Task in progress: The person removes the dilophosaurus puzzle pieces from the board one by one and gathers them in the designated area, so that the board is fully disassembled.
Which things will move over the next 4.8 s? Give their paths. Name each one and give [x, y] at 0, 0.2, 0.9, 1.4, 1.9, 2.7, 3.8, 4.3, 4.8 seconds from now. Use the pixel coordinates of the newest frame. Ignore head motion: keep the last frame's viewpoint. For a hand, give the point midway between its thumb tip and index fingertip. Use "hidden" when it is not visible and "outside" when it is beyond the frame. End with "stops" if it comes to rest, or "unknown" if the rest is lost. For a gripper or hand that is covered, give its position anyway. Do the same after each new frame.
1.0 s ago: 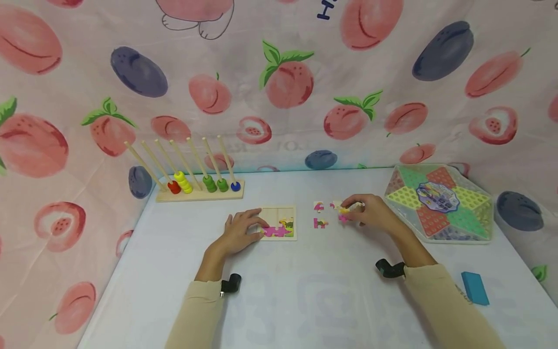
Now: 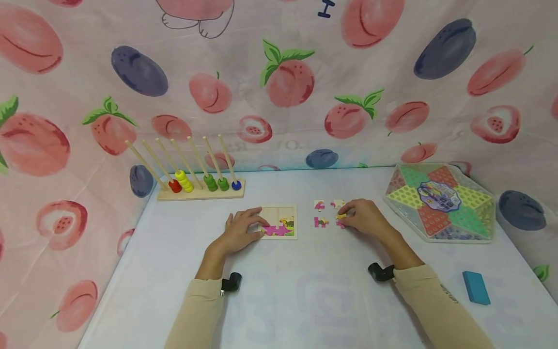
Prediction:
yellow and green puzzle piece: [287, 222] [287, 222] [287, 222] [287, 222] [287, 222] [288, 220] [288, 222] [287, 220] [299, 208]
right hand: [340, 218] [341, 218] [332, 212] [302, 204] [285, 219] [285, 224] [285, 223] [285, 222] [297, 211]

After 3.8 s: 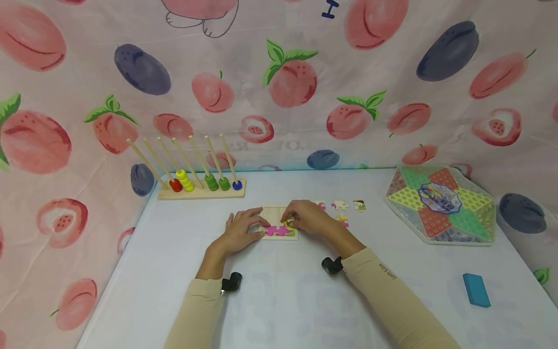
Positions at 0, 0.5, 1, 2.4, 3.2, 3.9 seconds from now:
yellow and green puzzle piece: [289, 222] [288, 221] [300, 209] [364, 216] stops
right hand: [286, 224] [286, 222] [298, 212] [362, 219] stops

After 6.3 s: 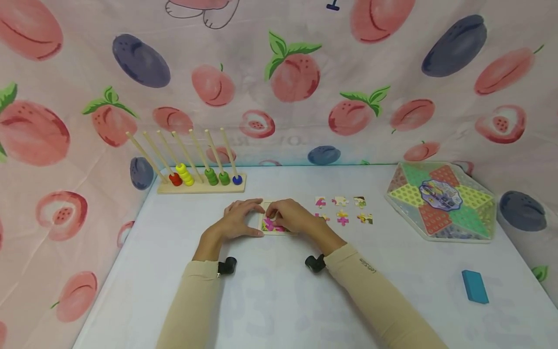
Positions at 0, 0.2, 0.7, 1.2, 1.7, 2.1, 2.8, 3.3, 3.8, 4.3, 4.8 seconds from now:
pink puzzle piece with green corner: [269, 225] [269, 224] [268, 223] [271, 219] [292, 199] [323, 210] [321, 239] stops
right hand: [270, 220] [270, 221] [269, 221] [272, 220] [293, 199] [323, 208] [323, 238] [322, 239] [323, 240] [321, 238] [309, 219]

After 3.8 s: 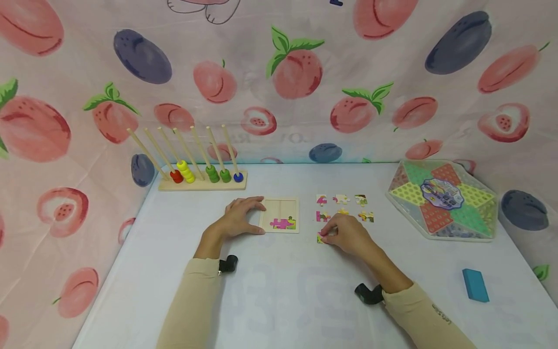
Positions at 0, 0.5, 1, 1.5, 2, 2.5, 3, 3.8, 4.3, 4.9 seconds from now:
mostly pink puzzle piece: [279, 224] [279, 224] [279, 224] [279, 224] [279, 224] [280, 224] [279, 223] [282, 219] [288, 218] [339, 222]
right hand: [324, 238] [322, 237] [310, 217] [286, 214] [280, 221] [281, 222] [281, 222] [278, 223] [288, 214] [342, 225]

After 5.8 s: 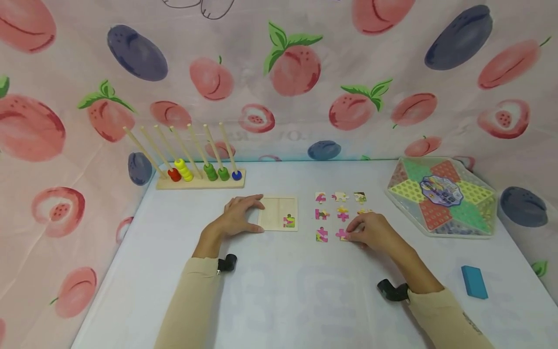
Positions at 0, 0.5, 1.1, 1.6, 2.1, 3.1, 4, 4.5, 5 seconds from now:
right hand: [348, 234] [347, 233] [346, 226] [320, 209] [294, 216] [286, 223] [287, 222] [286, 222] [289, 216]

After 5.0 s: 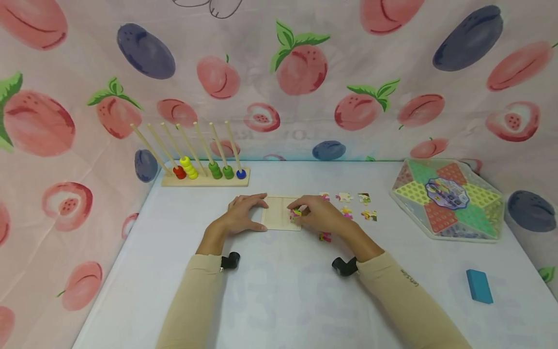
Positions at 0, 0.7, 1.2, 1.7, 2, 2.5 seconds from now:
pink and lime corner puzzle piece: [297, 213] [344, 199] [375, 223] [375, 237] stops
right hand: [293, 215] [343, 198] [375, 223] [375, 237] stops

